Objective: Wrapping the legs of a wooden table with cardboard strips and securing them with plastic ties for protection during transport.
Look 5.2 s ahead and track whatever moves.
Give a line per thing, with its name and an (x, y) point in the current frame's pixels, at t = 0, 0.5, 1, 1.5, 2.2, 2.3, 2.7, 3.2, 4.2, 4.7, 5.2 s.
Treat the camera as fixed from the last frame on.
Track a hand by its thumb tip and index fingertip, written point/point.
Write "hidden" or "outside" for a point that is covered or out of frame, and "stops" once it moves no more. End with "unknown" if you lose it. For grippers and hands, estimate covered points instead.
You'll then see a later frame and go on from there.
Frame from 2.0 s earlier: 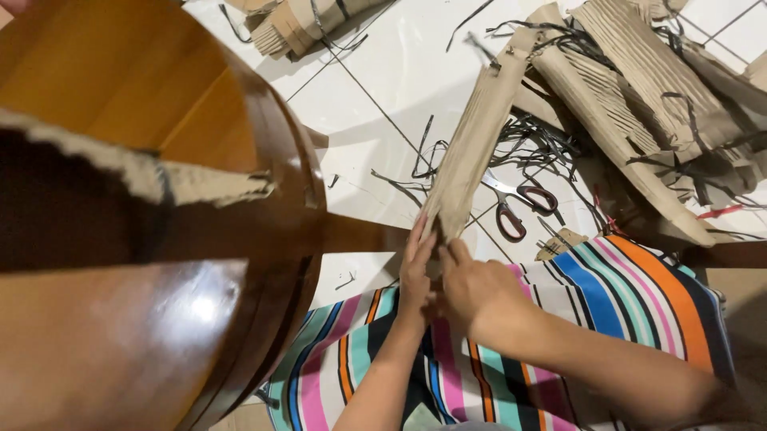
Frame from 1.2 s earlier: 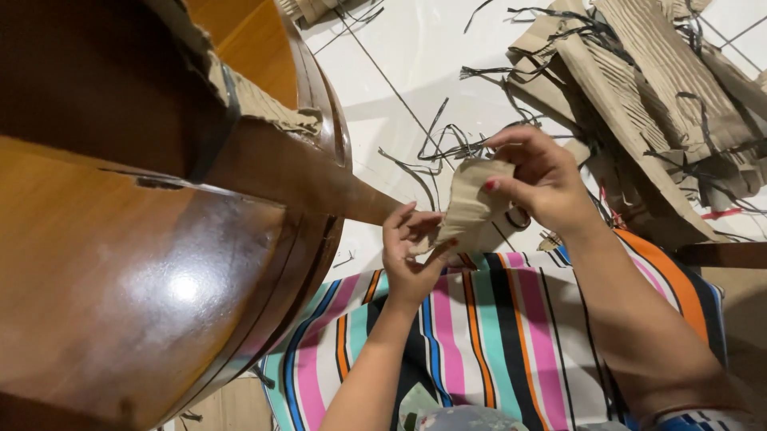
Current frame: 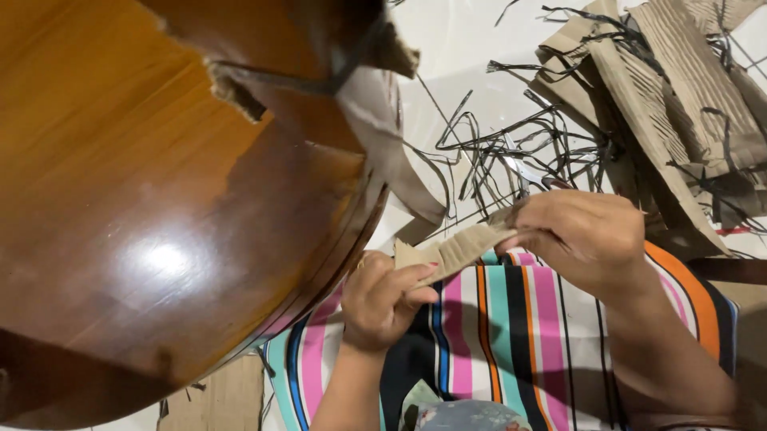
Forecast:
brown corrugated cardboard strip: (459, 249) (415, 189) (407, 208) (416, 197) (424, 185) (422, 185) (419, 191) (413, 200) (407, 202) (408, 195) (409, 194)
black plastic tie: hidden hidden hidden hidden (486, 191) (488, 177) (485, 139) hidden hidden (404, 215) (438, 222)
left hand: (431, 302)/(427, 268) (374, 241)/(330, 229) (400, 221)/(380, 220) (421, 214)/(417, 238) (424, 211)/(419, 227) (421, 210)/(413, 226) (417, 211)/(409, 229) (410, 216)/(384, 201) (409, 211)/(393, 208) (414, 216)/(405, 227) (427, 209)/(428, 210)
right hand: (505, 240)/(519, 228) (441, 157)/(458, 123) (406, 194)/(414, 166) (482, 243)/(476, 223) (484, 193)/(481, 182) (493, 184)/(491, 163) (493, 173)/(487, 149) (428, 195)/(393, 160) (396, 200)/(394, 157) (401, 198)/(417, 153) (452, 200)/(440, 202)

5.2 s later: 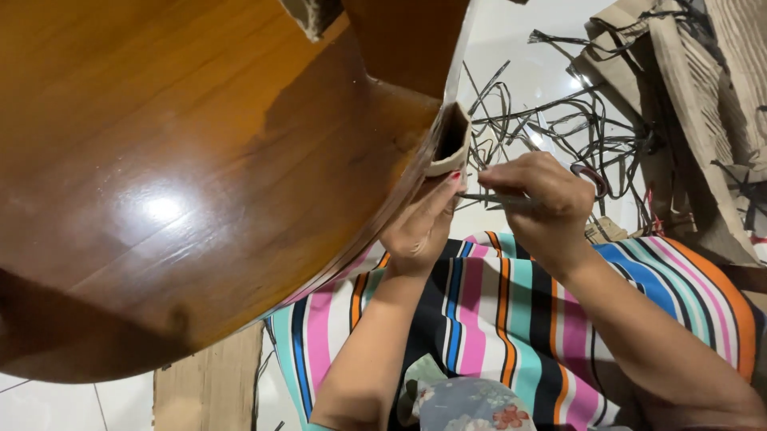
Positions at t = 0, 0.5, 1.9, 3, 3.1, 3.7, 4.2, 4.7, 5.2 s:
brown corrugated cardboard strip: (453, 162) (464, 140) (463, 151) (470, 145) stops
black plastic tie: (475, 196) (477, 174) (448, 189) (454, 189) (448, 186) (451, 182) (452, 170) (459, 170) (458, 171)
left hand: (464, 181)/(468, 182) (464, 171)/(479, 155) (448, 188)/(448, 182) (434, 205)/(449, 228) (431, 201)/(446, 223) (429, 198)/(448, 227) (416, 201)/(426, 190) (463, 187)/(456, 175) (470, 180)/(474, 182)
right hand: (490, 174)/(479, 175) (485, 200)/(470, 215) (467, 176)/(459, 192) (478, 161)/(488, 169) (485, 179)/(483, 199) (455, 182)/(468, 190) (453, 166)/(464, 172) (459, 162)/(465, 171) (460, 162)/(468, 169)

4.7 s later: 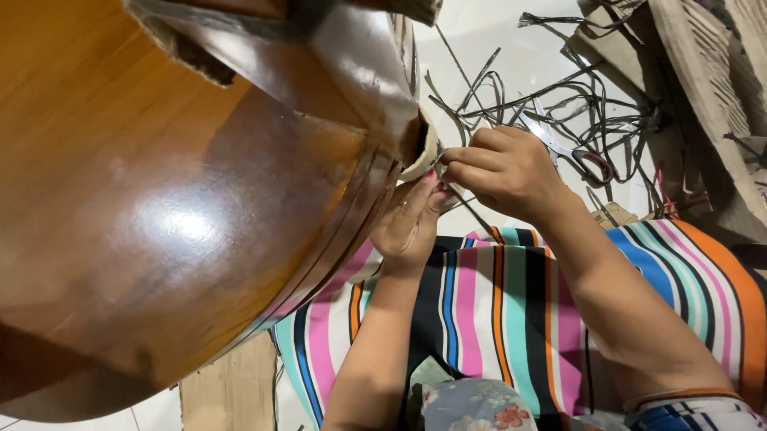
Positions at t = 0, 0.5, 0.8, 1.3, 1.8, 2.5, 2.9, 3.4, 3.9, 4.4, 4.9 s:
black plastic tie: (441, 174) (439, 175) (432, 175) (439, 165) (428, 185) (437, 178) stops
left hand: (446, 191)/(436, 180) (448, 185)/(453, 187) (430, 179)/(443, 176) (439, 182)/(435, 178) (437, 175)/(441, 168) (428, 184)/(430, 176) (428, 181)/(434, 169) (442, 194)/(449, 189) (436, 185)/(436, 183) (434, 185)/(433, 185) (435, 186)/(415, 172)
right hand: (441, 165)/(449, 173) (442, 165)/(452, 171) (437, 157)/(447, 162) (460, 190)/(469, 198) (440, 194)/(434, 201) (458, 167)/(436, 180) (450, 170)/(443, 170) (455, 167)/(448, 167) (452, 169)/(438, 177) (461, 174)/(447, 189) (458, 181)/(438, 187)

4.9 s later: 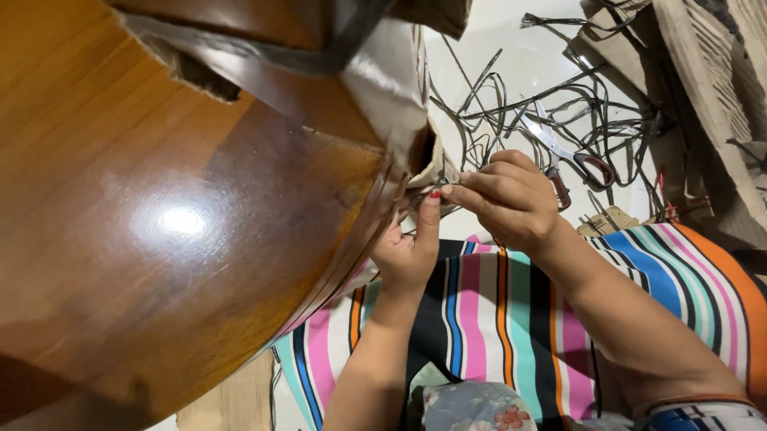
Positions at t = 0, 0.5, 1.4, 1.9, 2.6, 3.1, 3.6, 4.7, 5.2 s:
black plastic tie: hidden hidden hidden hidden hidden hidden hidden (504, 134) (450, 154)
left hand: (438, 193)/(418, 178) (440, 199)/(404, 180) (433, 202)/(395, 178) (408, 209)/(398, 206) (513, 249)/(494, 240) (493, 268)/(489, 245) (501, 233)/(502, 203) (434, 232)/(426, 227) (391, 226)/(394, 218)
right hand: (462, 189)/(442, 195) (460, 184)/(444, 192) (445, 191)/(440, 197) (466, 165)/(469, 180) (541, 233)/(538, 213) (504, 233)/(511, 221) (495, 229)/(477, 221) (518, 122)/(517, 119) (463, 148)/(452, 149)

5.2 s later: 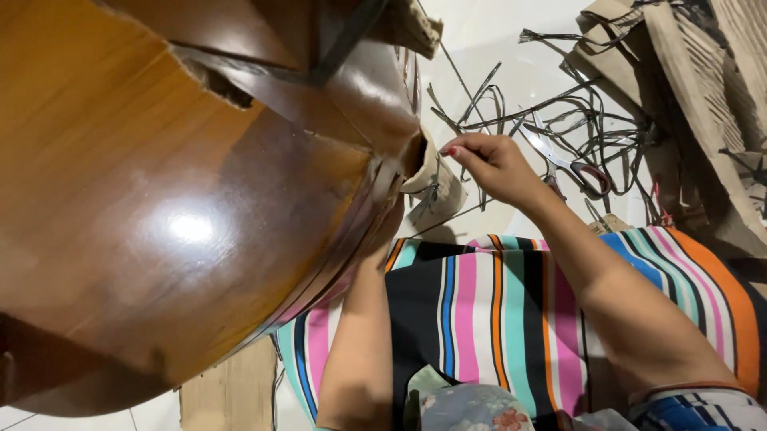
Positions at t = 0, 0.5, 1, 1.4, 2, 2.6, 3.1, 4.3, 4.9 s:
black plastic tie: (440, 158) (444, 166) (446, 212) (460, 197) (437, 211) (433, 212) (439, 219) (442, 192) (444, 193)
left hand: (389, 230)/(392, 222) (388, 193)/(396, 186) (445, 230)/(440, 228) (438, 215)/(455, 206) (437, 212)/(445, 202) (426, 210)/(420, 201) (439, 224)/(443, 220) (430, 214)/(438, 227) (430, 214)/(443, 220)
right hand: (452, 152)/(441, 153) (453, 168)/(448, 162) (461, 205)/(457, 204) (454, 218)/(452, 218) (449, 207)/(446, 213) (445, 208)/(438, 214) (442, 218)/(440, 217) (454, 168)/(450, 173) (453, 176)/(453, 181)

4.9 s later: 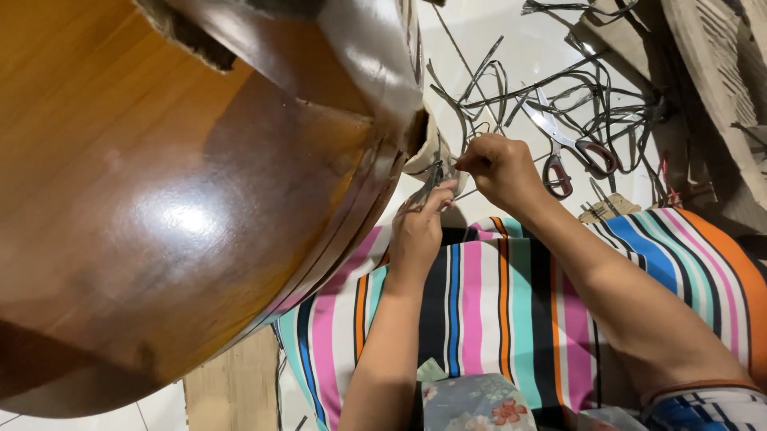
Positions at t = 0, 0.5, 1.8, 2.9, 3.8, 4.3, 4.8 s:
left hand: (439, 200)/(453, 206) (447, 192)/(454, 186) (445, 187)/(439, 183) (447, 193)/(421, 193) (442, 196)/(415, 201) (440, 191)/(414, 192) (442, 190)/(413, 191)
right hand: (462, 159)/(462, 164) (469, 189)/(464, 187) (454, 185)/(452, 190) (459, 181)/(451, 183) (457, 185)/(452, 188) stops

